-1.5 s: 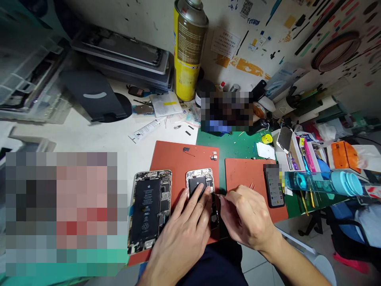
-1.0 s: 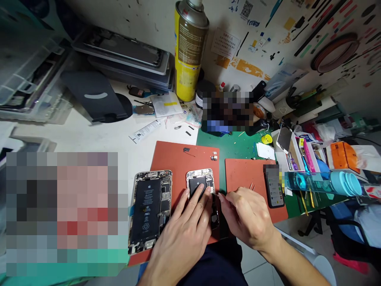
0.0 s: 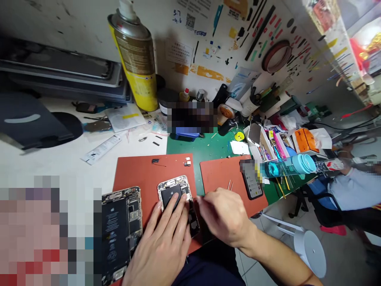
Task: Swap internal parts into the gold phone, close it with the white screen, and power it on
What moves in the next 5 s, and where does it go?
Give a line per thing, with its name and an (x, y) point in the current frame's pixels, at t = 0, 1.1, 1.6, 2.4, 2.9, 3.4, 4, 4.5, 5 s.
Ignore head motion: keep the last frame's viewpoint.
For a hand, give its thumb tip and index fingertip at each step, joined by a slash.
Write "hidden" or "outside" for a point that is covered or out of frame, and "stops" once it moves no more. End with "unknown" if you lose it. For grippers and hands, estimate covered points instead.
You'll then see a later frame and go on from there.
gold precision screwdriver: (286, 181) (286, 181) (286, 178) (245, 172) (241, 165) (241, 166) (244, 169) (261, 185) (276, 193)
right hand: (207, 198)/(205, 203) (268, 188)/(262, 187) (285, 177)/(290, 179) (246, 170)/(251, 165) (239, 161)/(244, 160) (240, 163)/(245, 160) (244, 166)/(251, 161) (260, 181)/(265, 176) (272, 189)/(279, 183)

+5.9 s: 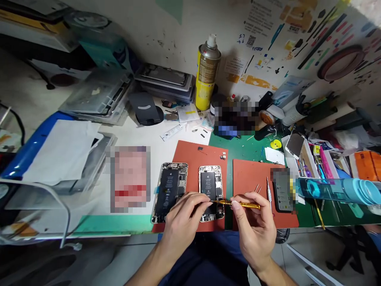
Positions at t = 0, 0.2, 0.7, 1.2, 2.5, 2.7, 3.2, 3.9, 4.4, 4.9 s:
gold precision screwdriver: (238, 203) (236, 204) (237, 205) (236, 204) (241, 180) (246, 184) (252, 186) (243, 193) (242, 195) (240, 192)
left hand: (206, 202)/(210, 202) (206, 203)/(210, 204) (206, 205)/(207, 207) (206, 205)/(209, 208) (214, 182)/(214, 184) (217, 182)/(218, 185) (217, 176)/(217, 182) (213, 190)/(214, 192) (212, 193)/(214, 195) (211, 186)/(215, 190)
right hand: (235, 205)/(243, 196) (234, 206)/(242, 197) (236, 203)/(244, 196) (236, 205)/(241, 195) (240, 179)/(245, 173) (247, 182)/(251, 177) (253, 186)/(258, 181) (242, 194)/(247, 186) (241, 195)/(246, 188) (238, 193)/(243, 186)

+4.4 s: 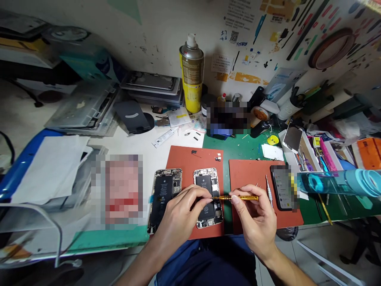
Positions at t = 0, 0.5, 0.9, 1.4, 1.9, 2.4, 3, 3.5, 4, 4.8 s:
gold precision screwdriver: (236, 198) (235, 195) (230, 173) (228, 172) (227, 173) (227, 173) (228, 173) (229, 172) (228, 172) (214, 169)
left hand: (207, 198)/(208, 200) (206, 191)/(209, 195) (204, 173)/(209, 174) (198, 176)/(210, 174) (198, 175)/(208, 175) (199, 183)/(207, 177) (202, 182)/(208, 176) (202, 182)/(207, 176) (203, 182)/(208, 176) (203, 214)/(211, 204)
right hand: (236, 198)/(240, 190) (234, 196)/(238, 188) (228, 174)/(230, 170) (225, 174)/(225, 169) (224, 174)/(224, 170) (225, 173)/(224, 170) (225, 174)/(226, 169) (225, 173)/(226, 169) (225, 173)/(225, 169) (210, 168)/(208, 169)

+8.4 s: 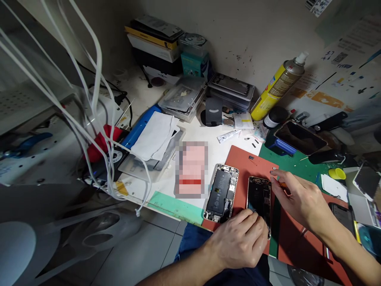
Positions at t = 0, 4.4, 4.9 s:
gold precision screwdriver: (282, 184) (373, 283) outside
right hand: (275, 180)/(272, 179) outside/(370, 284) outside

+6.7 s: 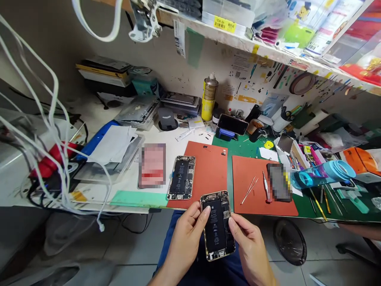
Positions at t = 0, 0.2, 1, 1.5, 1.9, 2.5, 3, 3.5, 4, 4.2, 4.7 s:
small opened gold phone: (217, 226) (218, 235) (215, 230) (214, 228) (214, 226) stops
left hand: (213, 207)/(215, 207) (213, 213)/(215, 213) (224, 235)/(208, 206) (225, 233)/(210, 206) (225, 229)/(211, 204) (226, 227)/(211, 205) (228, 225)/(212, 204) stops
right hand: (228, 220)/(220, 211) (231, 228)/(221, 220) (230, 238)/(222, 223) (226, 242)/(222, 223) (226, 238)/(221, 220) (230, 234)/(223, 223) (230, 231)/(226, 225) stops

